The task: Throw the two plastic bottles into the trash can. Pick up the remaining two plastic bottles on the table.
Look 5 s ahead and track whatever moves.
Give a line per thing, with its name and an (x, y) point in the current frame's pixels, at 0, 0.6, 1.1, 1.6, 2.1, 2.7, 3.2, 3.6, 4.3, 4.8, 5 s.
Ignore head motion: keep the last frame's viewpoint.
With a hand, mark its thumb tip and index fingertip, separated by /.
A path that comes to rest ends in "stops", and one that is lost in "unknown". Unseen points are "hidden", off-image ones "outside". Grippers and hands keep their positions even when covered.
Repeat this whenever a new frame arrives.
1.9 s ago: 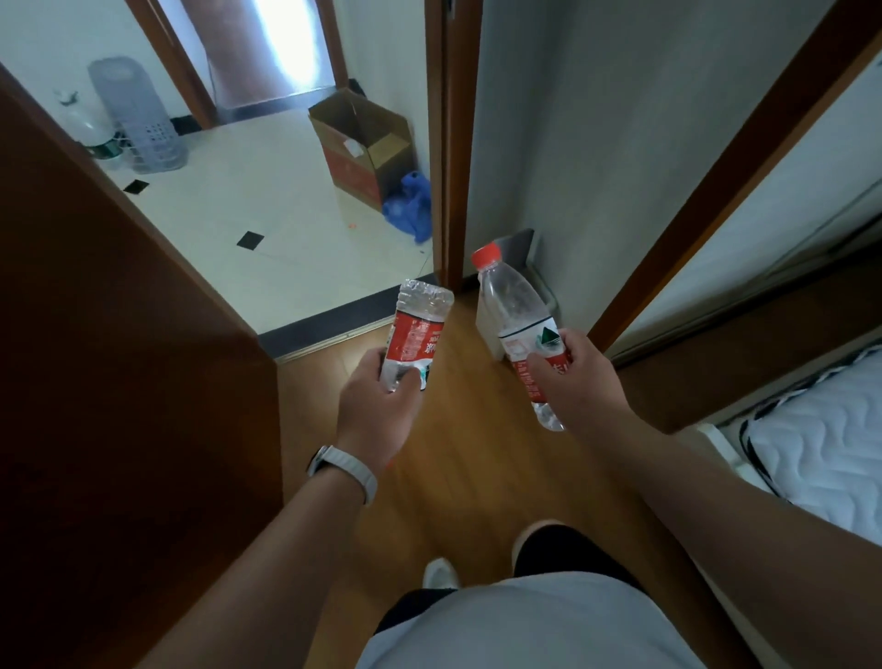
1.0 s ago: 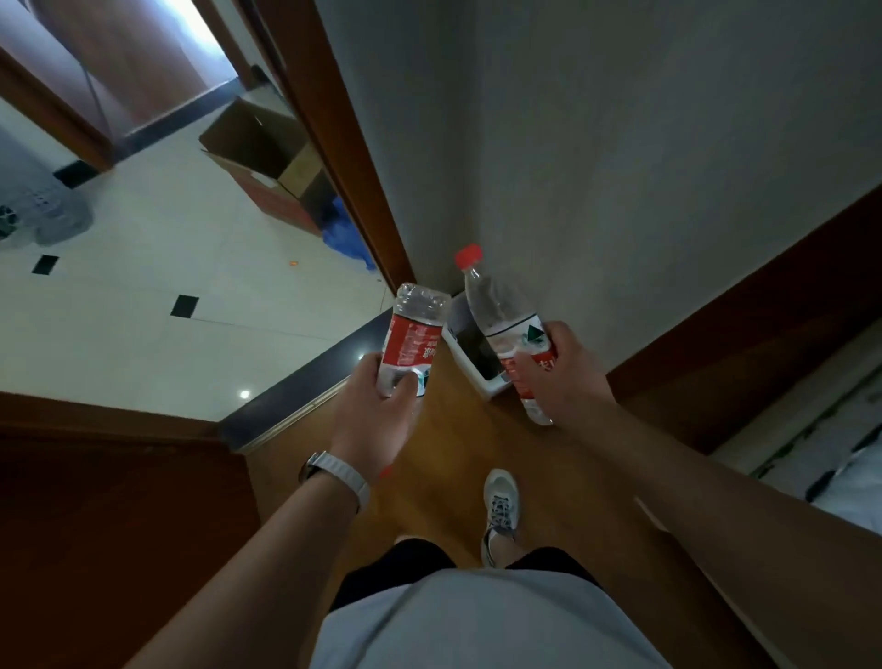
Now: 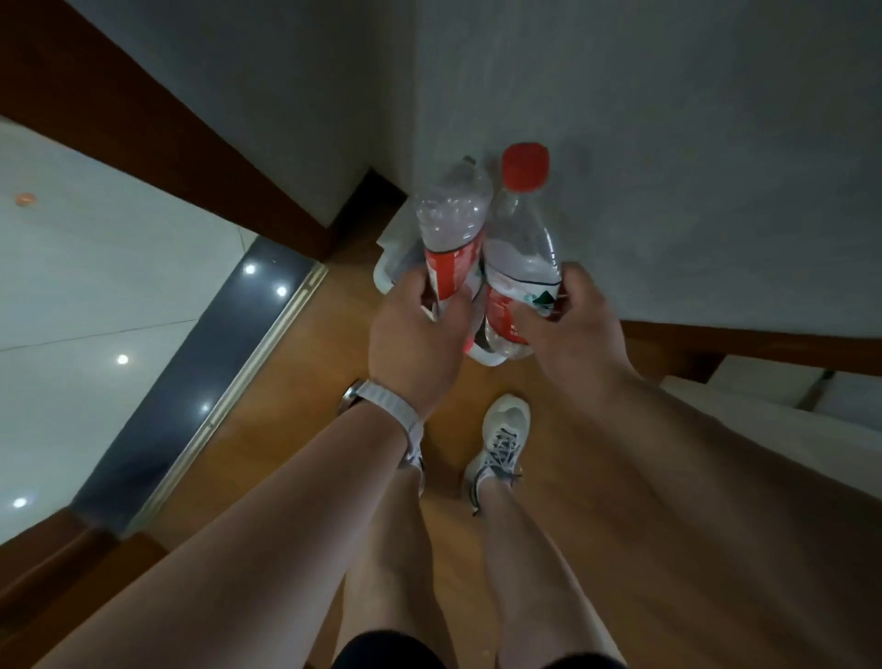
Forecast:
red-label plastic bottle with red cap: (521, 269) (481, 289) hidden hidden hidden hidden hidden hidden hidden hidden hidden
left hand: (465, 283)/(462, 288) (470, 330)/(460, 299) (666, 385)/(649, 291) unknown
right hand: (512, 299)/(526, 284) (495, 330)/(505, 306) (718, 388)/(717, 304) unknown

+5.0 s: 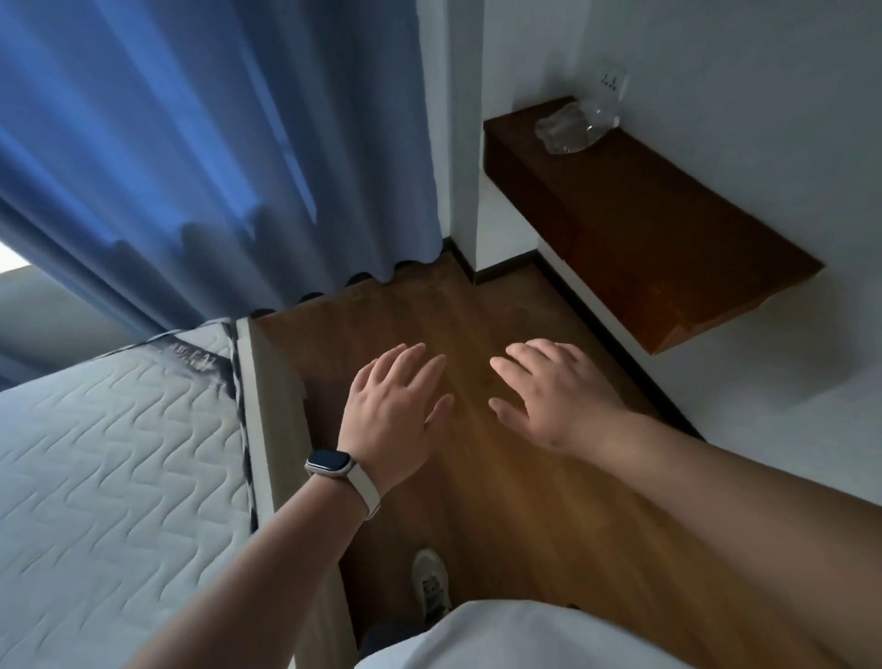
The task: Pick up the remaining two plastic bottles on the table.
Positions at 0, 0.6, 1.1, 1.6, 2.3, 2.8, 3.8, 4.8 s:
clear unlabeled ribbed bottle with white cap: (555, 126) (555, 126) (555, 126) (555, 126) (555, 126) (562, 124) (559, 143) (618, 133)
clear bottle with white and red label: hidden (600, 114) (600, 114) (600, 114) (600, 114) (601, 113) (585, 135) (628, 131)
left hand: (445, 397)/(437, 359) (441, 272)/(438, 245) (535, 163)/(536, 143) (573, 128)/(570, 123) (556, 95)/(561, 88) (557, 95)/(554, 96) (557, 109)/(553, 111) (598, 91)/(603, 90)
right hand: (491, 394)/(498, 358) (478, 266)/(494, 256) (556, 145)/(563, 141) (599, 123)/(607, 121) (579, 86)/(595, 86) (600, 83)/(616, 87) (585, 103)/(590, 104) (610, 93)/(626, 99)

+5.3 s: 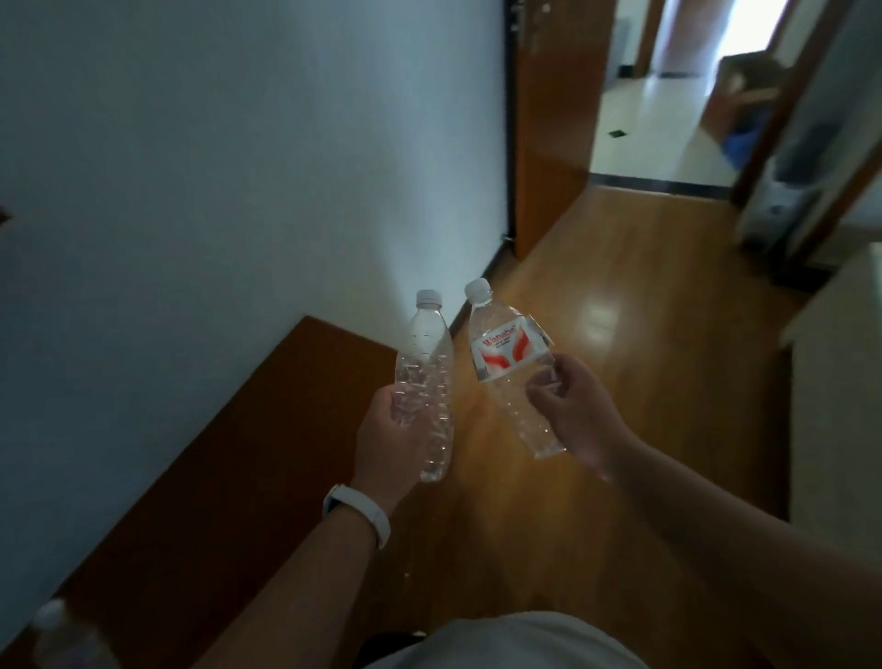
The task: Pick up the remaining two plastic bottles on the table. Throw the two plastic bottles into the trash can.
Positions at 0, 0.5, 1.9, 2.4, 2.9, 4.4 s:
clear unlabeled ribbed bottle with white cap: (425, 388) (528, 312) (603, 130) (646, 108) (662, 71) (820, 44)
clear bottle with white and red label: (517, 370) (624, 320) (682, 126) (711, 105) (708, 53) (876, 32)
left hand: (427, 407)/(417, 393) (530, 315)/(522, 303) (611, 118)/(606, 113) (653, 91)/(647, 89) (664, 56)/(662, 55) (828, 27)/(828, 23)
right hand: (527, 382)/(527, 365) (625, 321)/(638, 311) (684, 120)/(695, 117) (711, 99)/(722, 101) (706, 51)/(718, 52) (877, 33)/outside

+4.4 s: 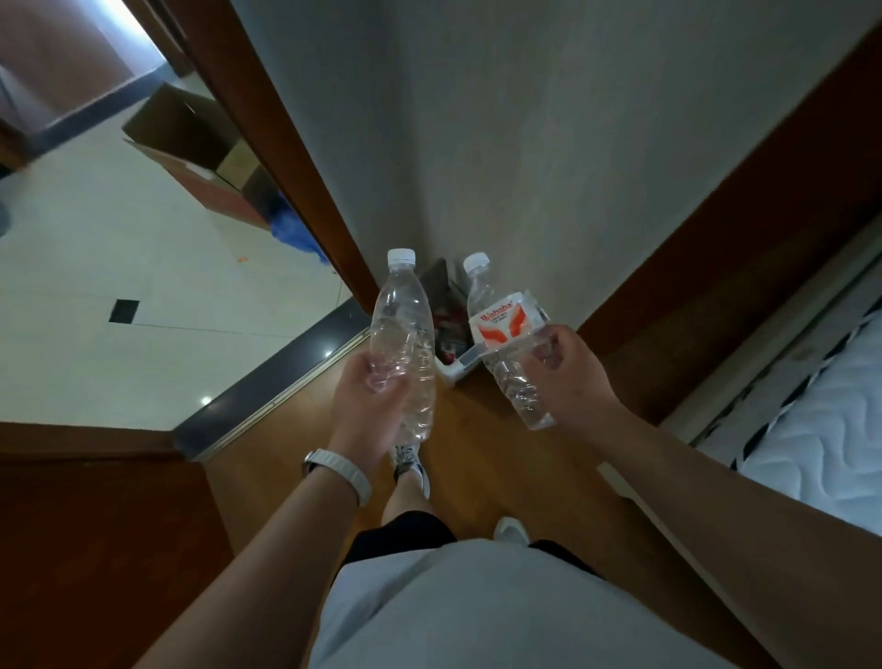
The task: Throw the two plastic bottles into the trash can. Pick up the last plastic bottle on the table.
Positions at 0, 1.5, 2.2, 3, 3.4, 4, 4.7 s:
clear unlabeled ribbed bottle with white cap: (402, 350) (439, 313) hidden hidden hidden hidden hidden
clear bottle with white and red label: (511, 341) (451, 307) (411, 283) hidden hidden hidden hidden
left hand: (409, 371)/(396, 355) (445, 331)/(431, 312) (411, 292)/(411, 272) (494, 302)/(514, 262) (723, 594)/(763, 534) outside outside
right hand: (520, 349)/(533, 327) (441, 323)/(455, 310) (428, 288)/(442, 278) (519, 321)/(556, 299) outside/(828, 635) outside outside

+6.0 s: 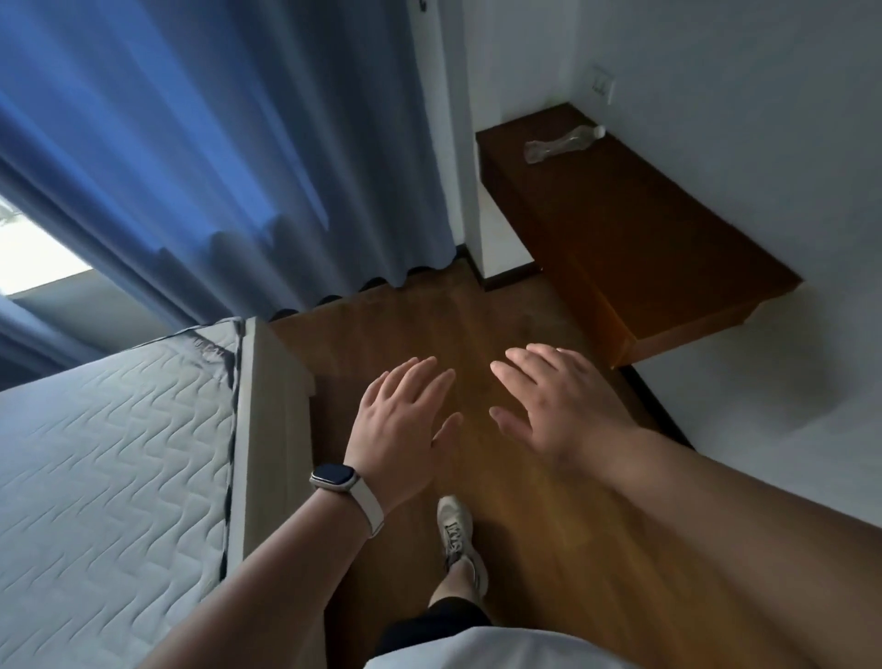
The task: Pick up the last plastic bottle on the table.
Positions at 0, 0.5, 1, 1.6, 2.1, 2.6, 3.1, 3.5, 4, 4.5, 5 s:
clear unlabeled bottle with white and green cap: (562, 143) (562, 143) (562, 143) (562, 143) (562, 143) (564, 149) (578, 137) (593, 123) (578, 195) (589, 324) (785, 474)
left hand: (457, 413)/(448, 372) (459, 232)/(461, 204) (517, 170)/(517, 153) (559, 107)/(556, 107) (558, 117)/(567, 112) (562, 141)/(564, 141) (573, 130)/(572, 133) (580, 119)/(582, 119) (563, 191)/(567, 184) (576, 308)/(591, 305) (759, 445)/(780, 443)
right hand: (495, 407)/(505, 374) (488, 219)/(503, 204) (532, 153)/(544, 147) (574, 104)/(583, 100) (565, 118)/(582, 122) (558, 140)/(573, 156) (572, 143)/(567, 154) (576, 156)/(568, 164) (549, 236)/(548, 240) (533, 351)/(540, 355) (695, 475)/(696, 461)

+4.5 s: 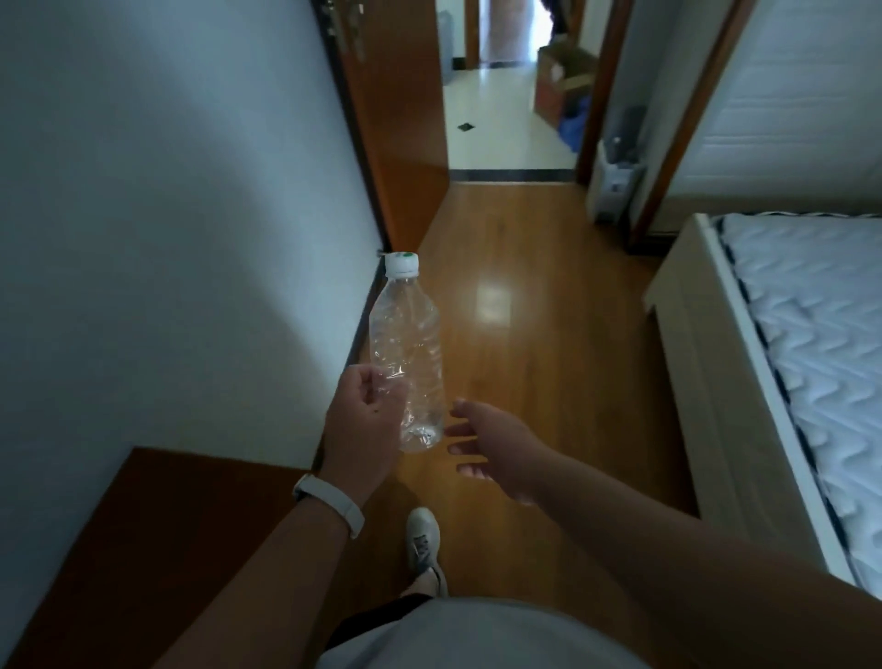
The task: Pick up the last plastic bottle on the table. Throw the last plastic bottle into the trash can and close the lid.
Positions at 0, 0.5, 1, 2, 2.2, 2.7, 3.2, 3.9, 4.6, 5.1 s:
clear unlabeled bottle with white and green cap: (408, 356) (389, 240) (456, 183) (562, 83) (553, 56) (550, 25) (601, 4) (631, 8) (625, 119) (627, 147)
left hand: (404, 381)/(389, 376) (383, 257)/(373, 253) (449, 195)/(439, 194) (557, 90)/(548, 88) (548, 64)/(542, 62) (544, 31)/(539, 31) (597, 7)/(592, 7) (625, 12)/(624, 7) (619, 116)/(617, 115) (619, 149)/(621, 147)
right hand: (457, 403)/(446, 416) (418, 278)/(406, 292) (470, 219)/(459, 233) (574, 113)/(561, 126) (563, 88)/(552, 102) (554, 49)/(545, 60) (603, 26)/(596, 30) (630, 20)/(623, 37) (625, 113)/(625, 124) (618, 148)/(617, 153)

